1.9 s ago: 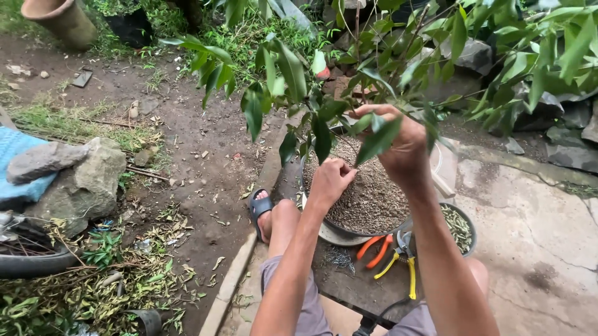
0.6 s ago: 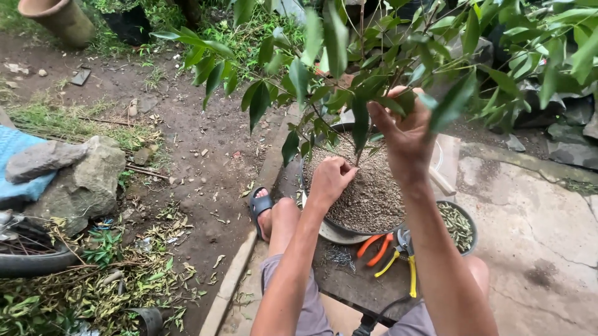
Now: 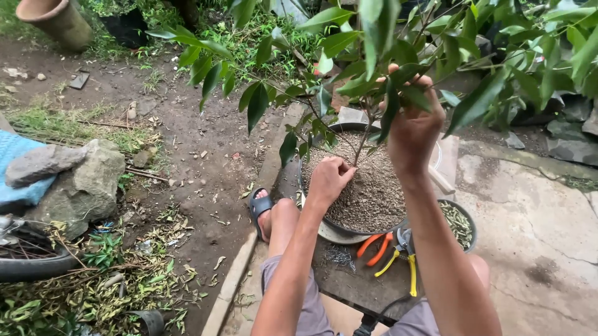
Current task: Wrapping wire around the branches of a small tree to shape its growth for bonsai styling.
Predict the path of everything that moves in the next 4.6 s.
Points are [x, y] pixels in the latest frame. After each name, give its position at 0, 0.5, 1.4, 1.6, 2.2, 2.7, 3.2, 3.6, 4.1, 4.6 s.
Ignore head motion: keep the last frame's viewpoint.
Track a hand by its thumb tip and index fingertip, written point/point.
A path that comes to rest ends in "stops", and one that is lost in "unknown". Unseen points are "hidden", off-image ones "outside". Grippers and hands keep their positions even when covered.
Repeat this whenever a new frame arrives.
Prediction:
right hand: [375, 93]/[388, 83] [395, 88]/[396, 86] [407, 112]/[419, 82] [404, 109]/[417, 94] [405, 101]/[420, 93] [402, 99]/[426, 82] [405, 103]/[423, 92] [406, 91]/[423, 84] [413, 106]/[422, 101] [409, 101]/[413, 94]

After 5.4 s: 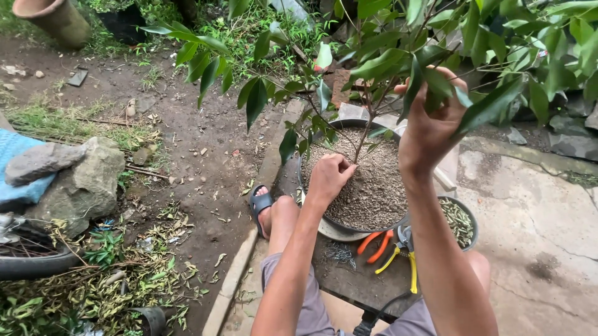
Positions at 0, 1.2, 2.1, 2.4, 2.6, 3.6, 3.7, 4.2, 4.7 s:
right hand: [414, 82]/[430, 69] [411, 78]/[422, 69] [385, 172]/[379, 166] [359, 164]/[359, 158] [359, 164]/[358, 158] [353, 176]/[359, 157] [353, 176]/[359, 158] [363, 171]/[361, 162] [362, 162]/[377, 150]

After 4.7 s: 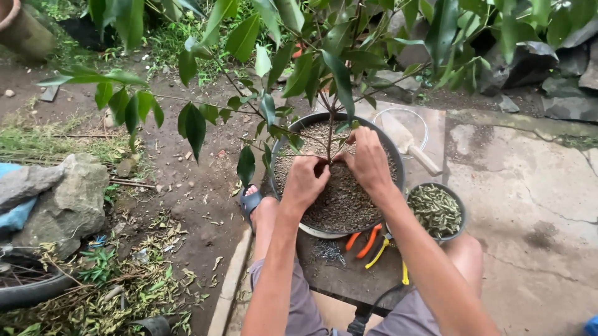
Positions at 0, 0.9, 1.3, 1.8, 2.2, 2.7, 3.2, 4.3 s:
left hand: [325, 168]/[328, 165] [333, 168]/[329, 159] [328, 160]/[314, 157] [300, 146]/[298, 142] [247, 173]/[247, 166] [329, 260]/[326, 245] [327, 261]/[326, 251] [330, 255]/[330, 250]
right hand: [337, 157]/[352, 143] [360, 171]/[366, 168] [358, 184]/[357, 178] [346, 265]/[343, 265] [330, 253]/[333, 246] [337, 252]/[339, 248] [340, 254]/[340, 246] [339, 257]/[342, 251]

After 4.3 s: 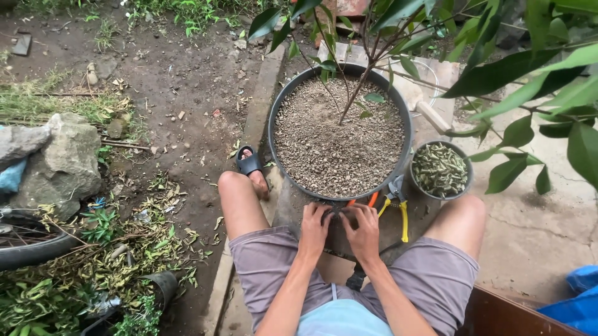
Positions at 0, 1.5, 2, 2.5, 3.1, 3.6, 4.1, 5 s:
small bunch of short silver wire pieces: hidden hidden hidden [340, 216] [341, 190] [335, 142] [335, 145] [342, 140]
left hand: [331, 214]/[331, 209] [322, 209]/[322, 207] [333, 215]/[332, 215] [341, 215]/[342, 210] [333, 192]/[342, 189] [331, 142]/[332, 144] stops
right hand: [341, 215]/[344, 210] [348, 220]/[349, 216] [345, 222]/[347, 219] [343, 221]/[346, 211] [342, 196]/[343, 184] [338, 150]/[338, 140] [338, 151]/[337, 143] [355, 136]/[347, 130]

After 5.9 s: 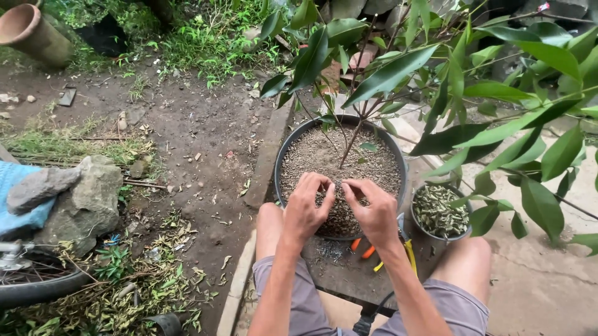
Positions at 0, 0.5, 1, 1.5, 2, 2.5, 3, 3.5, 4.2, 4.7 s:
small bunch of short silver wire pieces: [338, 185] [338, 185] [335, 187] [337, 187] [337, 185] [328, 187] [339, 185] [321, 179] [314, 183] [312, 185]
left hand: [331, 186]/[331, 188] [330, 189]/[331, 190] [327, 186]/[329, 188] [332, 188]/[332, 189] [331, 187]/[334, 187] [332, 186]/[331, 186] [333, 190]/[334, 187] [320, 182]/[320, 180] [313, 183]/[307, 174] [319, 261]/[318, 255]
right hand: [344, 186]/[341, 183] [344, 184]/[342, 182] [338, 191]/[339, 187] [336, 191]/[337, 189] [338, 187]/[338, 184] [348, 191]/[351, 187] [334, 192]/[337, 190] [358, 223]/[347, 218] [337, 259]/[336, 252] [347, 256]/[347, 250]

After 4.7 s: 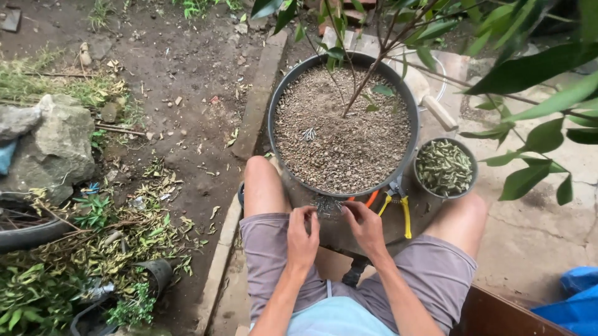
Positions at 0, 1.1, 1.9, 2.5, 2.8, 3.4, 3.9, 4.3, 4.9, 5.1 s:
left hand: [313, 215]/[313, 209] [320, 207]/[317, 203] [324, 210]/[324, 202] [333, 205]/[335, 200] [316, 203]/[314, 195] [318, 204]/[319, 202] [316, 200]/[317, 198] [317, 200]/[318, 198] [320, 201]/[322, 202] [325, 201]/[326, 200]
right hand: [343, 211]/[343, 204] [343, 209]/[347, 207] [334, 203]/[338, 200] [335, 209]/[337, 206] [341, 208]/[346, 203] [333, 203]/[335, 203] [340, 205]/[341, 203] [350, 202]/[349, 199] [342, 204]/[338, 199] [333, 205]/[332, 196]

